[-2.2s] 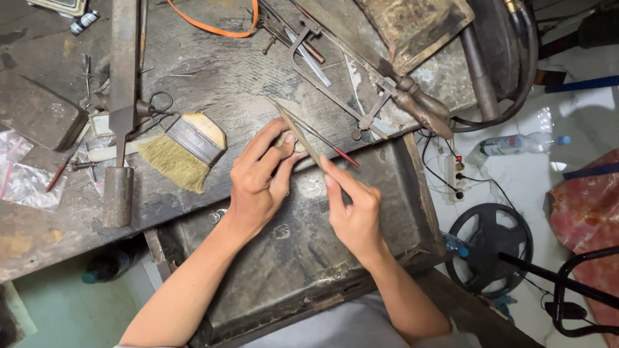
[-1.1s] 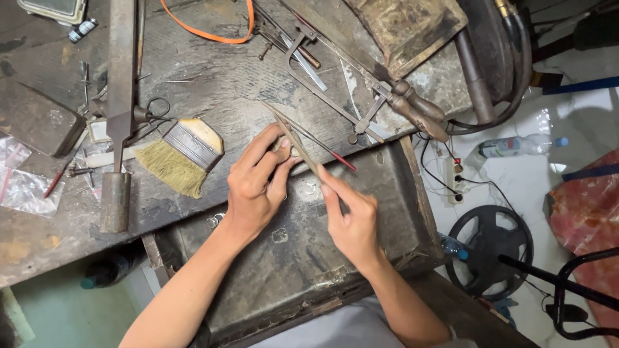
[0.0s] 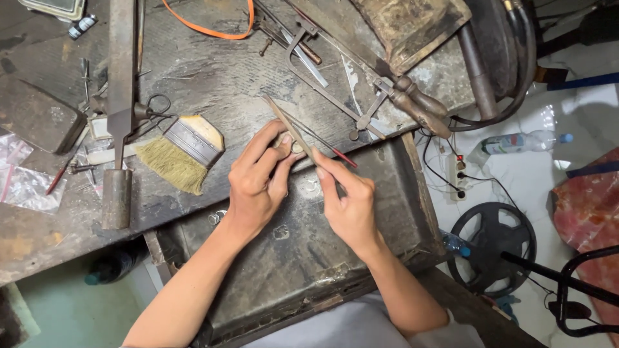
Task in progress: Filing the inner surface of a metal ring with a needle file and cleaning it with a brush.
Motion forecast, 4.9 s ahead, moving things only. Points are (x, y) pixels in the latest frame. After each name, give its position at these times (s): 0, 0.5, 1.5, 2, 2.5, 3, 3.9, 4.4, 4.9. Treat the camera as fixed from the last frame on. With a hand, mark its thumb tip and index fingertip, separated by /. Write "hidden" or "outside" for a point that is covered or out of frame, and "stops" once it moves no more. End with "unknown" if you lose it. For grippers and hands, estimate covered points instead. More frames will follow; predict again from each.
flat grey metal file: (296, 133) (293, 133) (302, 146) (300, 153) (294, 141) (297, 131) (316, 141) (310, 149) (313, 152)
left hand: (296, 145)/(292, 146) (294, 146)/(291, 149) (294, 146)/(291, 149) (295, 149)/(288, 151) (296, 148)/(291, 149) (297, 147)/(292, 146) (301, 153)/(291, 153) (297, 146)/(283, 158) (299, 148)/(292, 144)
right hand: (321, 170)/(311, 151) (316, 168)/(305, 149) (325, 183)/(316, 167) (324, 187)/(314, 170) (320, 177)/(308, 159) (319, 163)/(310, 146) (337, 188)/(334, 159) (330, 193)/(326, 168) (331, 193)/(327, 172)

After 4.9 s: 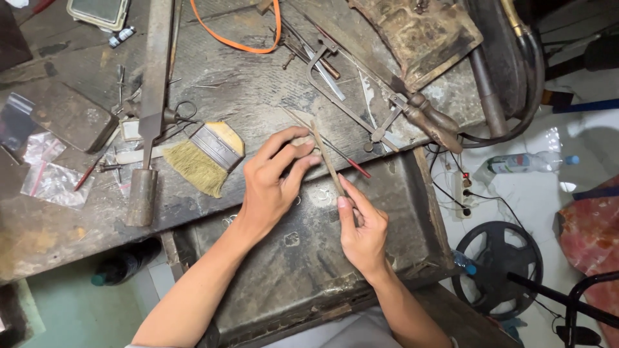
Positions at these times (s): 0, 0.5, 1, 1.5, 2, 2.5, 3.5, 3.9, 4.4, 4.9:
flat grey metal file: (328, 160) (334, 166) (331, 159) (329, 159) (321, 149) (322, 146) (313, 138) (323, 159) (324, 152) (319, 146)
left hand: (318, 155)/(311, 152) (322, 155)/(327, 148) (317, 153)/(314, 146) (317, 155)/(316, 149) (315, 156)/(320, 148) (316, 154)/(316, 149) (316, 156)/(322, 145) stops
right hand: (344, 201)/(341, 180) (353, 202)/(347, 185) (354, 196)/(341, 184) (350, 198)/(340, 185) (343, 188)/(332, 174) (341, 182)/(330, 168) (334, 175)/(324, 163) (343, 197)/(334, 186) (345, 191)/(335, 179) (340, 183)/(329, 170)

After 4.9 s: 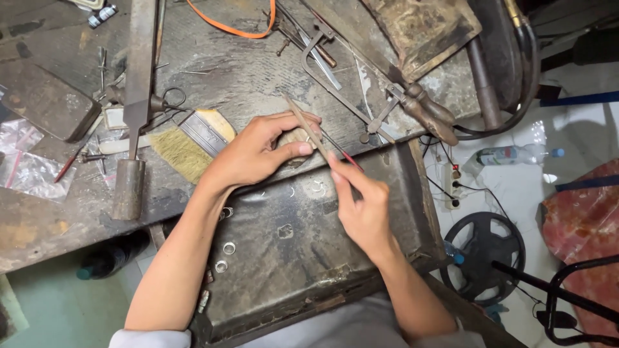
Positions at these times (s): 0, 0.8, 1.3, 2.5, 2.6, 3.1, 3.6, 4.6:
flat grey metal file: (314, 137) (325, 153) (323, 159) (312, 130) (308, 124) (310, 128) (316, 139) (322, 158)
right hand: (335, 175)/(325, 162) (343, 190)/(335, 177) (344, 197)/(334, 185) (333, 167)/(322, 155) (330, 163)/(319, 151) (333, 168)/(323, 156) (336, 181)/(327, 168) (339, 198)/(330, 185)

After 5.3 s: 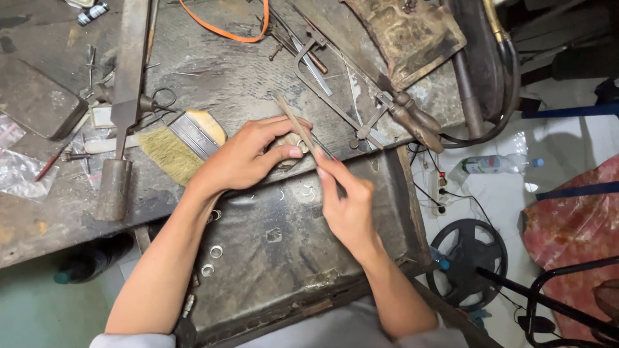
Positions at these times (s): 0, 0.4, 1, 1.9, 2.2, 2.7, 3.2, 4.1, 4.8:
flat grey metal file: (303, 134) (315, 153) (301, 131) (315, 152) (312, 151) (316, 158) (317, 166) (313, 135) (317, 167)
right hand: (320, 170)/(311, 157) (331, 191)/(323, 181) (321, 168)/(313, 153) (333, 192)/(326, 179) (327, 191)/(319, 176) (330, 196)/(322, 183) (332, 202)/(324, 190) (330, 166)/(325, 142) (331, 211)/(328, 189)

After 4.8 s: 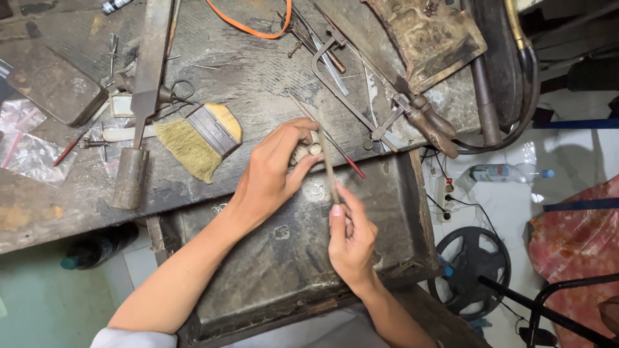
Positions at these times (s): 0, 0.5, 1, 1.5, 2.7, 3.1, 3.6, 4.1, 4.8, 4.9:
flat grey metal file: (328, 166) (322, 165) (320, 152) (320, 137) (318, 142) (319, 146) (318, 133) (318, 139) (320, 143) (316, 133)
right hand: (340, 210)/(338, 189) (337, 204)/(331, 186) (333, 193)/(328, 172) (333, 176)/(328, 156) (336, 180)/(328, 162) (338, 186)/(330, 168) (333, 169)/(328, 152) (337, 178)/(330, 160) (343, 185)/(334, 163) (335, 171)/(328, 151)

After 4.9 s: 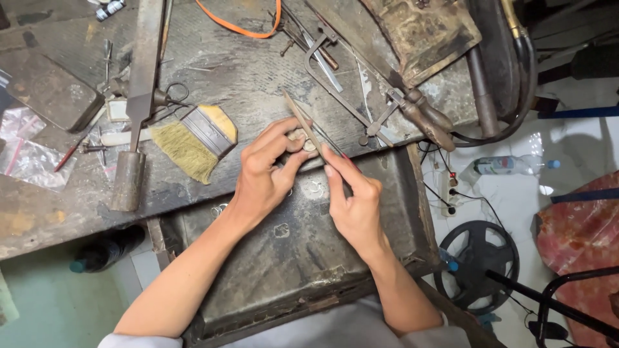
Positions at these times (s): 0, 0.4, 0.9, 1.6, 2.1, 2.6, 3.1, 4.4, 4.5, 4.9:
flat grey metal file: (309, 131) (310, 134) (309, 135) (321, 160) (318, 150) (314, 140) (308, 128) (319, 157) stops
right hand: (330, 168)/(321, 149) (332, 172)/(322, 155) (329, 173)/(319, 155) (342, 200)/(334, 182) (336, 187)/(328, 169) (333, 176)/(325, 159) (326, 164)/(320, 146) (335, 195)/(331, 176) stops

